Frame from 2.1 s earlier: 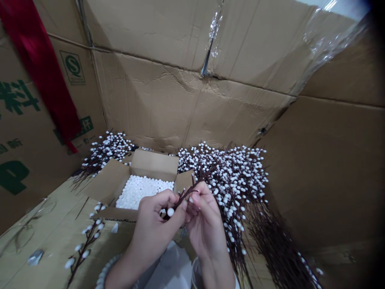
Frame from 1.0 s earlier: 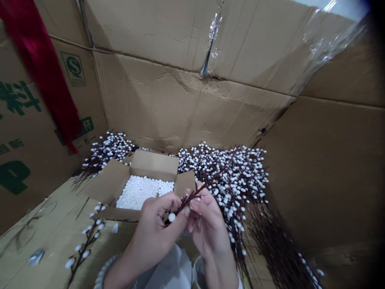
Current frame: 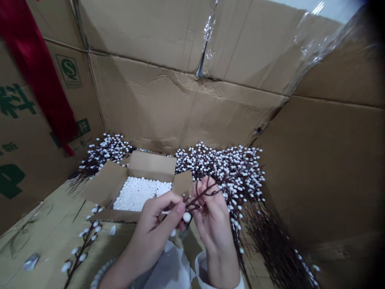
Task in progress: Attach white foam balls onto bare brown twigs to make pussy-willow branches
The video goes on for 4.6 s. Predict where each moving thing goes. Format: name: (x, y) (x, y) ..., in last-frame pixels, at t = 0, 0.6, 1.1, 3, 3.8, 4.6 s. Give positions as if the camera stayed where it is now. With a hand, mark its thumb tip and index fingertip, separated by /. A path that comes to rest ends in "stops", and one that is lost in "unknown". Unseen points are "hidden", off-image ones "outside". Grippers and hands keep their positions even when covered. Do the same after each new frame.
brown twig with white foam buds: (190, 203) (193, 210) (191, 209) (173, 198) (177, 194) (176, 195)
white foam ball: (187, 217) (187, 223) (186, 220) (174, 204) stops
white foam ball: hidden (192, 193) (190, 196) (171, 186) stops
left hand: (185, 201)/(185, 221) (191, 206)/(191, 224) (189, 203)/(188, 223) (171, 198)/(174, 199) (175, 195)/(176, 202) (174, 192)/(176, 202)
right hand: (202, 185)/(204, 188) (192, 192)/(192, 190) (191, 196)/(193, 193) unknown

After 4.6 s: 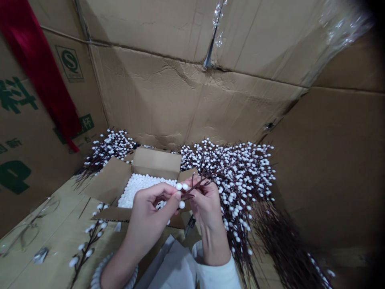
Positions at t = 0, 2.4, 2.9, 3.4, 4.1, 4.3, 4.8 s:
brown twig with white foam buds: (183, 196) (172, 197) (168, 195) (166, 193) (167, 194) (167, 194) (170, 192)
white foam ball: hidden hidden (178, 175) (176, 180) (180, 182) (178, 183) (179, 185)
left hand: (181, 192)/(183, 203) (176, 188)/(168, 180) (175, 186)/(169, 182) (170, 183)/(159, 179) (173, 188)/(149, 183) (170, 188)/(148, 186) (172, 190)/(149, 191)

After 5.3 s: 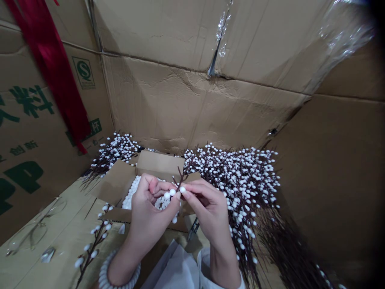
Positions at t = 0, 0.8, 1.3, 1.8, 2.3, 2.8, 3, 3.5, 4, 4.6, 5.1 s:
brown twig with white foam buds: (176, 195) (176, 202) (178, 204) (177, 206) (181, 209) (181, 206) (181, 200) (170, 197) stops
white foam ball: (182, 189) (182, 198) (176, 211) (176, 213) (180, 218) (184, 211) (186, 204) hidden hidden hidden hidden
white foam ball: hidden (200, 184) (186, 186) (186, 191) (187, 193) (187, 189) (180, 182) (164, 185) (165, 182) (166, 179) (168, 180)
white foam ball: hidden hidden hidden hidden hidden hidden hidden hidden hidden (189, 174) (187, 184)
left hand: (179, 193)/(158, 194) (183, 185)/(186, 196) (182, 196)/(183, 212) (184, 196)/(179, 215) (188, 196)/(182, 221) (191, 196)/(184, 215) (190, 194)/(183, 206) (181, 190)/(176, 200) (180, 185)/(180, 195) (182, 179)/(177, 186) (184, 183)/(178, 188)
right hand: (183, 191)/(179, 190) (200, 179)/(200, 179) (188, 188)/(190, 184) (187, 189)/(187, 188) (185, 193)/(187, 191) (190, 189)/(187, 186) (184, 179)/(178, 174) unknown

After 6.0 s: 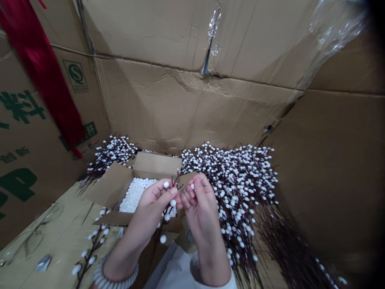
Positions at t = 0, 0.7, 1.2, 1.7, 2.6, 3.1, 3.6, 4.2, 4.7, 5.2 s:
white foam ball: (192, 186) (186, 186) (186, 187) hidden hidden (188, 187) (183, 185) (186, 188) (183, 189) (181, 190)
right hand: (196, 175)/(193, 188) (189, 178)/(190, 188) (188, 180)/(193, 193) (188, 181)/(192, 194) (185, 181)/(190, 194) (201, 175)/(194, 176) (210, 175)/(208, 181) (186, 190)/(184, 187) (186, 191)/(180, 191) (184, 192)/(178, 193)

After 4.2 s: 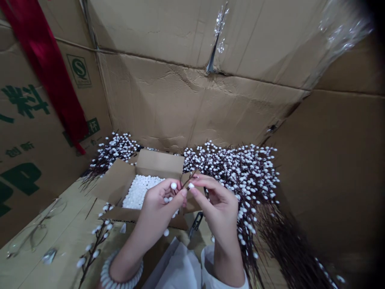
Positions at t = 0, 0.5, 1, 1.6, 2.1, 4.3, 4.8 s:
brown twig with white foam buds: (177, 198) (176, 199) (177, 200) (179, 202) (173, 201) (145, 196) (147, 198)
white foam ball: (174, 185) (172, 185) (173, 185) (176, 187) (184, 193) hidden hidden
white foam ball: (191, 185) (188, 186) (186, 187) (188, 191) (189, 195) hidden hidden
left hand: (187, 190)/(183, 198) (184, 187)/(183, 198) (188, 189)/(184, 197) (190, 191)/(187, 201) (183, 186)/(185, 183) (155, 174)/(151, 175) (159, 176)/(155, 176)
right hand: (191, 187)/(190, 184) (191, 189)/(186, 188) (189, 190)/(183, 191) (192, 196)/(185, 194) (187, 197)/(185, 189) unknown

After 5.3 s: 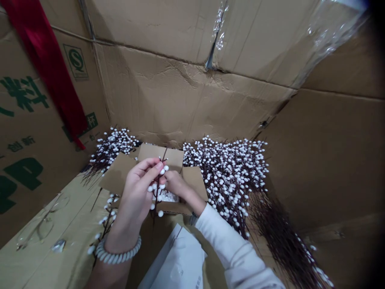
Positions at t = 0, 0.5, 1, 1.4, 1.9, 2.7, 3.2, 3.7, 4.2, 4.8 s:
brown twig with white foam buds: (158, 182) (165, 178) (173, 179) (173, 181) (173, 181) (173, 180) (173, 180) (173, 179) (170, 178) (165, 174)
white foam ball: hidden (182, 163) (186, 166) (185, 167) (184, 167) (182, 169) (181, 169) (181, 168) (179, 166) (174, 163)
white foam ball: hidden (181, 168) (185, 174) (182, 174) (181, 174) (180, 176) (180, 176) (179, 175) (180, 174) (179, 167)
left hand: (167, 162)/(161, 163) (172, 164)/(170, 168) (176, 168)/(178, 171) (172, 170)/(176, 171) (172, 169)/(176, 170) (173, 171)/(177, 172) (173, 171)/(177, 173) (172, 171)/(177, 172) (171, 168)/(176, 170) (169, 165)/(170, 165)
right hand: (156, 176)/(157, 173) (181, 162)/(178, 162) (187, 166)/(187, 165) (185, 167)/(186, 166) (183, 167)/(186, 166) (181, 170)/(181, 170) (181, 170)/(181, 170) (180, 168)/(180, 173) (182, 167)/(181, 163) (181, 161)/(181, 169)

